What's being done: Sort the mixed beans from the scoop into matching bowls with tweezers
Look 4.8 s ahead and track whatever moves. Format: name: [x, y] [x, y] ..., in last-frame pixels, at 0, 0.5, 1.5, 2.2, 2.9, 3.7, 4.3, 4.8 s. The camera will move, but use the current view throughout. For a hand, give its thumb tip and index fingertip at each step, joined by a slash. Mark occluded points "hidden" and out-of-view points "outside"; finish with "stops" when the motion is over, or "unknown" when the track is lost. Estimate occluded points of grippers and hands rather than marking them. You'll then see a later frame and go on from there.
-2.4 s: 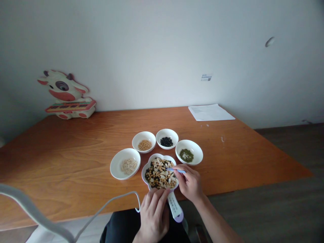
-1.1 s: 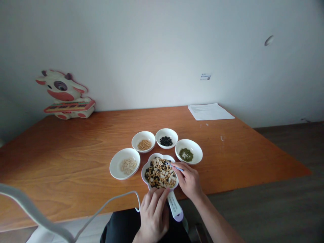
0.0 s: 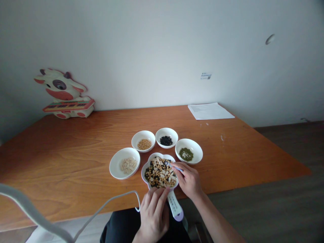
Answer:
light blue tweezers: [175, 167] [174, 167] [174, 166] [185, 167] [176, 167] [167, 170] [166, 169] [169, 173]
left hand: [161, 202]/[169, 189] [161, 202]/[169, 189] [161, 203]/[169, 189] [161, 203]/[169, 189] [160, 204]/[169, 190] [169, 202]/[170, 186] [160, 198]/[169, 194] [164, 200]/[172, 194]
right hand: [176, 168]/[170, 165] [175, 168]/[169, 164] [175, 168]/[169, 164] [186, 169]/[183, 165] [177, 168]/[172, 165] [168, 172]/[163, 173] [165, 170]/[163, 172] [169, 173]/[166, 175]

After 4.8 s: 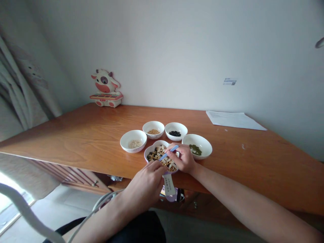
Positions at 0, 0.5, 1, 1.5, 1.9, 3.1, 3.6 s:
left hand: [159, 177]/[169, 175] [151, 181]/[166, 176] [152, 184]/[164, 177] [155, 186]/[164, 174] [164, 180]/[167, 174] [173, 180]/[171, 171] unknown

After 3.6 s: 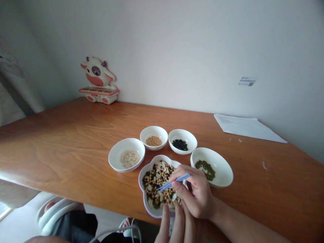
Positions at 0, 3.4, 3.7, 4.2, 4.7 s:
light blue tweezers: [174, 183] [186, 178] [188, 181] [187, 183] [186, 183]
right hand: [175, 182]/[170, 185] [189, 178]/[185, 181] [189, 182]/[185, 186] [187, 184]/[183, 187] [185, 184]/[182, 186]

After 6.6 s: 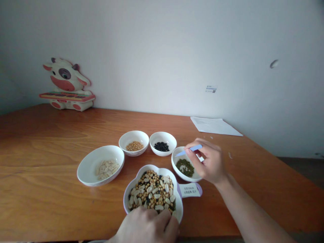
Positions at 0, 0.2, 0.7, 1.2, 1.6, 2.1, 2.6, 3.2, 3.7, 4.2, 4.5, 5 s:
light blue tweezers: [189, 151] [173, 171] [169, 181] [167, 181] [169, 177] [191, 151] [190, 151] [169, 176] [171, 174] [174, 171] [173, 173] [167, 153]
pale peanut half: hidden hidden hidden hidden hidden hidden hidden hidden hidden [165, 180] [165, 181] [153, 165]
left hand: [167, 229]/[167, 235] [168, 228]/[167, 233] [170, 224]/[167, 231] [172, 227]/[168, 232] [172, 226]/[168, 231] [174, 230]/[168, 232] [174, 229]/[168, 233] [173, 227]/[167, 230] [174, 230]/[167, 231] [175, 230]/[168, 231] [176, 230]/[168, 231] [170, 231]/[168, 229]
right hand: [187, 151]/[185, 155] [174, 172]/[170, 174] [167, 183]/[164, 186] [166, 182]/[162, 185] [169, 178]/[165, 181] [190, 151]/[187, 154] [187, 152]/[187, 155] [167, 178]/[164, 179] [172, 175]/[169, 179] [173, 172]/[172, 176] [173, 173]/[171, 178] [165, 152]/[163, 158]

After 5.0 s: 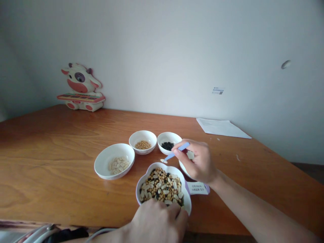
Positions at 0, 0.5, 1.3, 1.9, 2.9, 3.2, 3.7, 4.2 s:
light blue tweezers: [177, 151] [132, 144] [155, 168] [154, 166] [163, 148] [159, 143] [159, 145] [155, 158]
flower-shaped scoop of mixed beans: [163, 191] [161, 190] [155, 188] [155, 188] [152, 184] stops
yellow soybean: hidden hidden hidden [145, 171] [148, 149] [148, 143] hidden hidden
left hand: [178, 225]/[177, 223] [175, 227]/[175, 220] [171, 224]/[167, 214] [169, 226]/[165, 214] [161, 224]/[156, 214] [160, 223]/[155, 213] [158, 221]/[154, 214] [157, 222]/[153, 213]
right hand: [175, 150]/[172, 155] [131, 145]/[130, 148] [155, 169]/[153, 170] [156, 166]/[152, 168] [163, 149]/[159, 148] [160, 143]/[156, 143] [160, 146]/[156, 145] [155, 157]/[152, 160]

